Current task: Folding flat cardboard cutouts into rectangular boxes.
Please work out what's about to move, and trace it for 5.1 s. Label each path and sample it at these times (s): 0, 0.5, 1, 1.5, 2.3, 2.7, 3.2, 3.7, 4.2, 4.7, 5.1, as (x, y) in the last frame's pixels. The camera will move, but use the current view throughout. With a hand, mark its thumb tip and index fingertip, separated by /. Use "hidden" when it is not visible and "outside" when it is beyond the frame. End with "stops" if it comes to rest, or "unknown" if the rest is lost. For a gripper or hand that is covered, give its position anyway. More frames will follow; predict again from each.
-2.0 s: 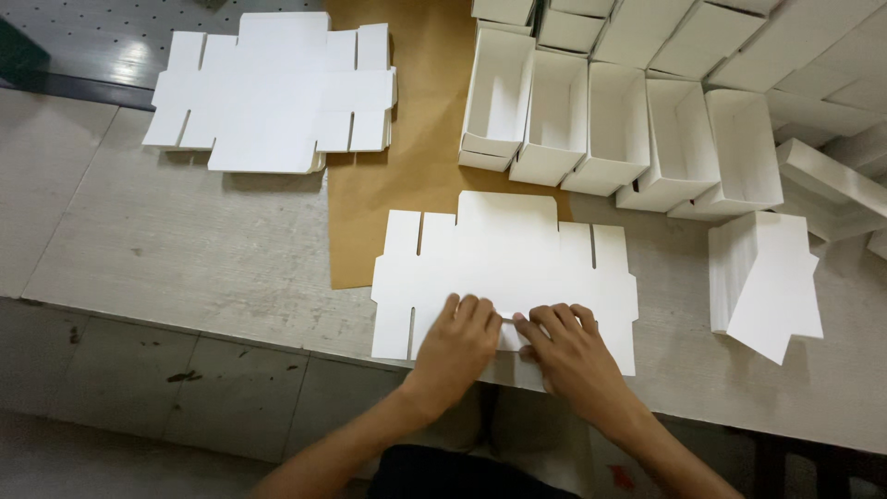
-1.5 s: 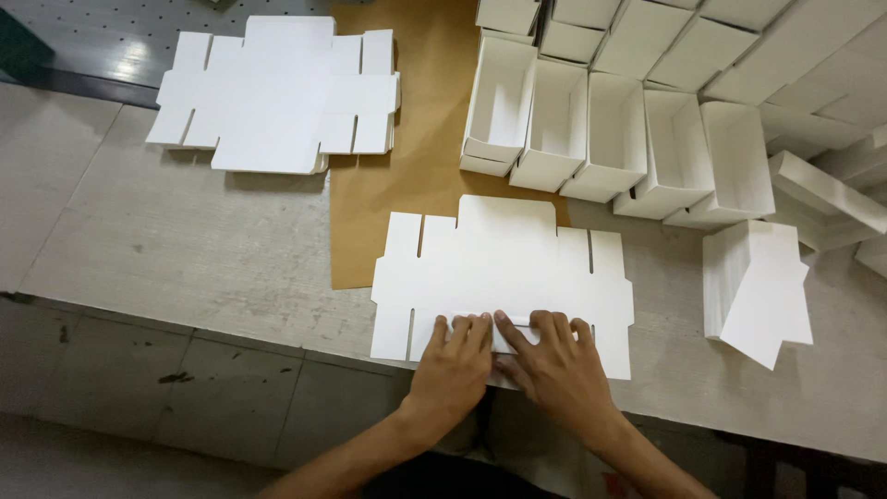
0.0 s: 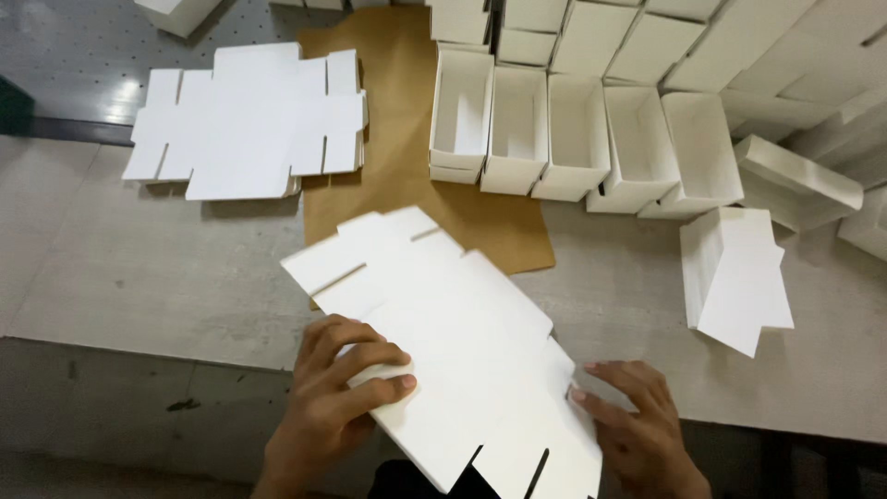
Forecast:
creased white cardboard box cutout: (450, 353) (504, 329) (522, 312) (488, 324) (487, 304) (490, 306) (491, 304) (491, 295) stops
left hand: (407, 393)/(409, 394) (466, 344)/(456, 360) (457, 298)/(455, 286) (437, 476)/(461, 365) (453, 370)/(475, 320) (460, 357)/(471, 299) (458, 358)/(460, 294) (448, 360)/(460, 365) (461, 400)/(471, 383) (480, 381)/(476, 333) (478, 379)/(484, 342)
right hand: (603, 418)/(581, 405) outside/(568, 442) (560, 443)/(534, 411) (548, 467)/(484, 411) (523, 378)/(497, 346) (501, 356)/(497, 290) (523, 383)/(526, 295) (544, 364)/(532, 373) (542, 420)/(519, 395) (504, 386)/(505, 329) (502, 394)/(512, 323)

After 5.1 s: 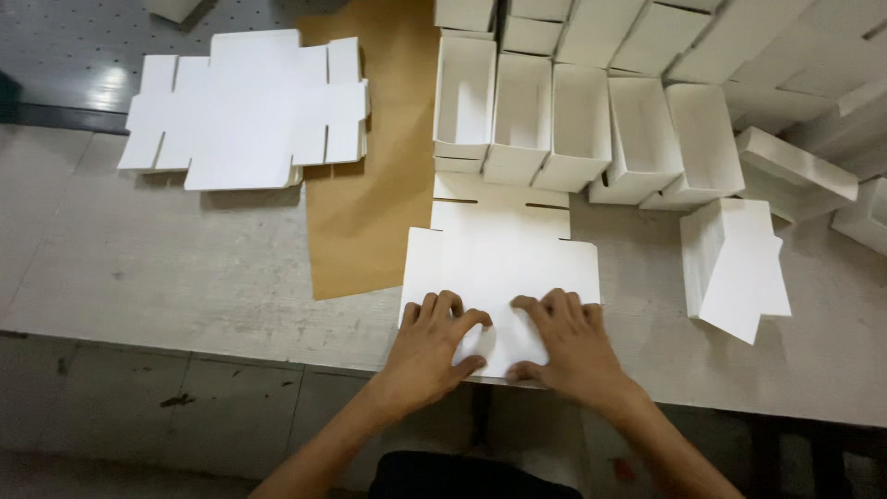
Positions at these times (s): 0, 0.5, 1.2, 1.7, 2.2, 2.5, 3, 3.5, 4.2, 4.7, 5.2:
creased white cardboard box cutout: (500, 286) (504, 286) (503, 291) (509, 383) (522, 311) (517, 323) (515, 323) (514, 307) (510, 310) (513, 305) (512, 294)
left hand: (483, 369)/(489, 333) (478, 364)/(478, 356) (482, 398)/(488, 362) (373, 472)/(403, 440) (357, 304)/(411, 265) (467, 451)/(491, 347) (443, 400)/(493, 347) (488, 330)/(478, 270) (471, 339)/(485, 294) (481, 341)/(471, 302) (449, 344)/(462, 344)
right hand: (506, 384)/(516, 314) (549, 404)/(503, 348) (563, 384)/(550, 353) (564, 399)/(583, 363) (588, 394)/(545, 362) (593, 417)/(548, 364) (575, 378)/(547, 351) (547, 342)/(566, 338) (500, 347)/(518, 320) (525, 352)/(538, 287) (562, 354)/(541, 350)

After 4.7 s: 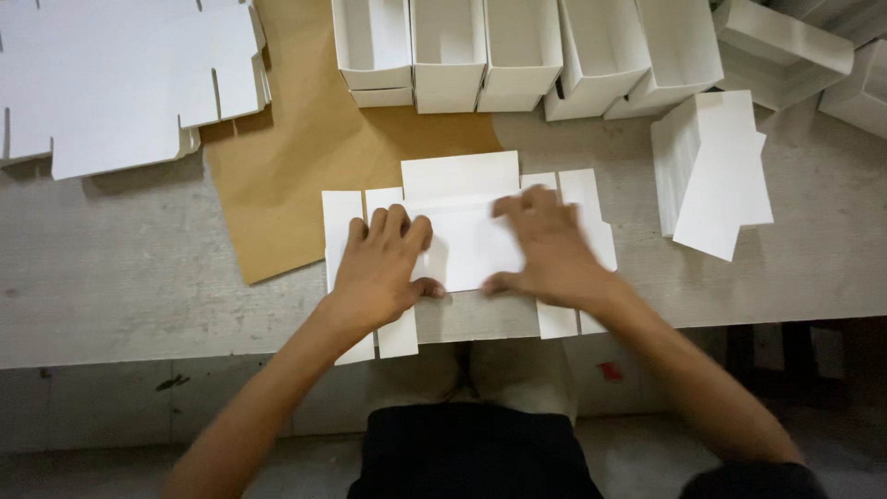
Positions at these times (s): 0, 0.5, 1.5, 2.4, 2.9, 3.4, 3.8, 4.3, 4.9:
creased white cardboard box cutout: (468, 252) (465, 242) (459, 248) (457, 249) (457, 252) (414, 358) (456, 246) stops
left hand: (440, 298)/(422, 257) (403, 308)/(417, 305) (436, 313)/(437, 273) (448, 318)/(446, 285) (444, 315)/(440, 288) outside/(352, 412) (318, 240)/(374, 210) (442, 402)/(433, 325) (429, 309)/(413, 275)
right hand: (488, 302)/(494, 228) (528, 297)/(504, 297) (449, 322)/(462, 266) (519, 317)/(478, 290) (550, 310)/(542, 278) (537, 387)/(545, 337) (559, 333)/(514, 315) (527, 339)/(521, 324) (446, 321)/(453, 272)

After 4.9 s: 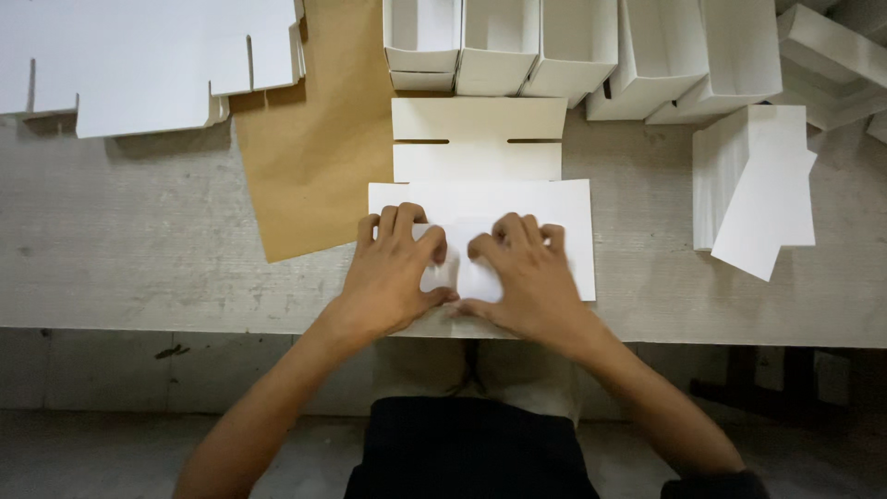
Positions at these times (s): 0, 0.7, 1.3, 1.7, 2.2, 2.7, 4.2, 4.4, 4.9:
bunch of flat white cardboard cutouts: (144, 32) (144, 32) (144, 32) (144, 32) (144, 32) (144, 32) (129, 14) stops
left hand: (449, 302)/(436, 266) (456, 328)/(462, 326) (471, 323)/(470, 283) (472, 327)/(472, 298) (469, 349)/(477, 310) (436, 345)/(425, 278) (254, 72)/(263, 58) (250, 72)/(266, 57) (243, 52)/(250, 31)
right hand: (465, 315)/(476, 266) (544, 326)/(526, 325) (462, 344)/(486, 282) (514, 346)/(497, 295) (514, 355)/(488, 315) (519, 359)/(507, 331) (511, 365)/(499, 318) stops

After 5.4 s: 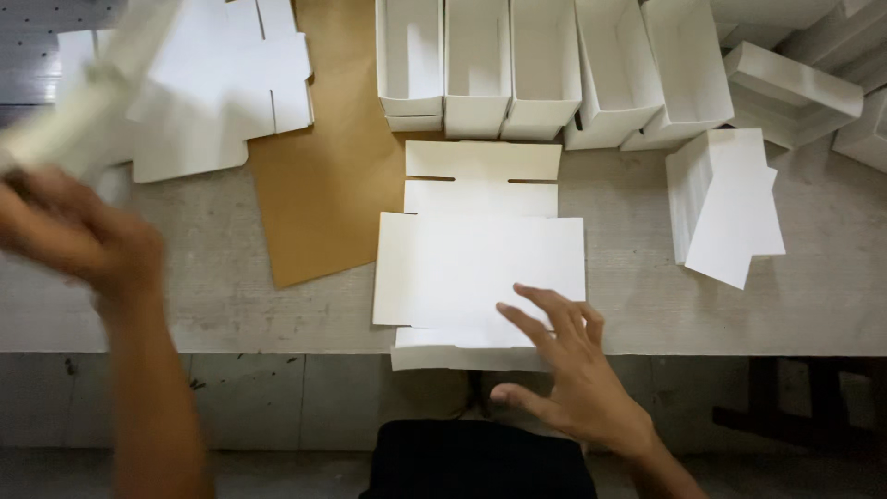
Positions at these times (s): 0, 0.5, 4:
bunch of flat white cardboard cutouts: (86, 94) (366, 272) hidden
left hand: (47, 190)/(3, 172) (448, 404)/(459, 387) (434, 353)/(440, 338)
right hand: (492, 403)/(500, 318) (475, 302)/(459, 277) (832, 356)/(841, 329)

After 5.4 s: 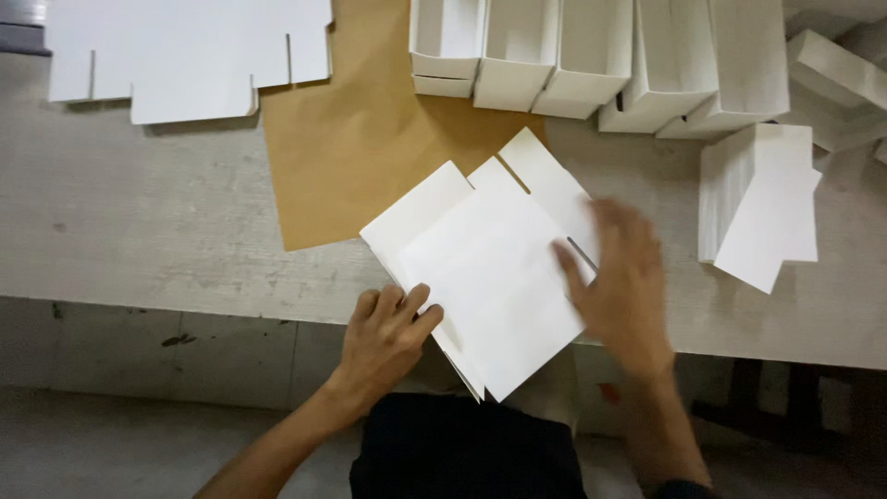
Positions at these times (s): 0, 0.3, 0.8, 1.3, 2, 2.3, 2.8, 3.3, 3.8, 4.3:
creased white cardboard box cutout: (485, 266) (482, 269) (486, 259) (495, 273) (504, 269) (502, 267) (504, 264) (508, 268) (511, 249) (510, 246)
left hand: (417, 321)/(432, 328) (421, 290)/(426, 302) (432, 273)/(431, 278) (422, 336)/(430, 303) (461, 312)/(461, 306) (461, 318)/(474, 309) (462, 307)/(481, 296) (468, 311)/(478, 301) (446, 323)/(475, 273) (458, 320)/(477, 241)
right hand: (548, 258)/(585, 224) (596, 285)/(571, 257) (565, 277)/(522, 277) (570, 325)/(547, 305) (540, 309)/(551, 299) (546, 309)/(535, 311) (554, 398)/(529, 306) (560, 336)/(532, 313) (567, 315)/(553, 284) (557, 304)/(563, 279)

